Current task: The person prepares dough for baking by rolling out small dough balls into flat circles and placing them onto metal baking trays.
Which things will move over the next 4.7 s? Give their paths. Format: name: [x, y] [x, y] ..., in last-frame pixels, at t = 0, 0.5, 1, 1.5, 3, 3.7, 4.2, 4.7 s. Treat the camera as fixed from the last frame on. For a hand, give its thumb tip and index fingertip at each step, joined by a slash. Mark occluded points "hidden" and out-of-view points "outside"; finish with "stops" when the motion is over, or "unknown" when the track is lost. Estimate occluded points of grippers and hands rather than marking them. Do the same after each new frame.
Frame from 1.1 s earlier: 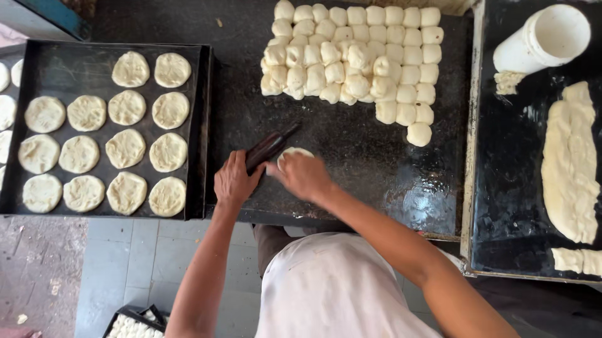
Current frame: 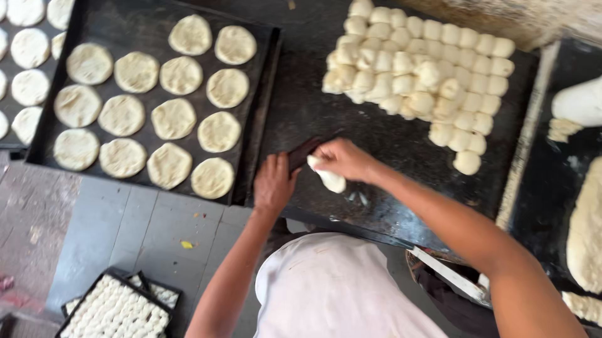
dark wooden rolling pin: [302, 154] [322, 152] [305, 156] [303, 151] [346, 183] [313, 155] [316, 154] [314, 177]
piece of pale dough: [327, 176] [147, 26] [149, 31] stops
piece of pale dough: [391, 103] [391, 103] [391, 103] [366, 159] [351, 160] [154, 61] [89, 28] [89, 28]
left hand: [297, 173]/[283, 158] [296, 179]/[291, 158] [295, 173]/[283, 155] [301, 170]/[284, 155] [340, 187]/[330, 161] [310, 167]/[296, 149] [308, 169]/[303, 149] [201, 193]/[161, 211]
right hand: [310, 171]/[312, 169] [141, 34]/[140, 30] [363, 124]/[369, 113] [374, 176]/[373, 164] [374, 154]/[374, 146] [167, 54]/[168, 61] [200, 51]/[192, 52] [319, 184]/[329, 161]

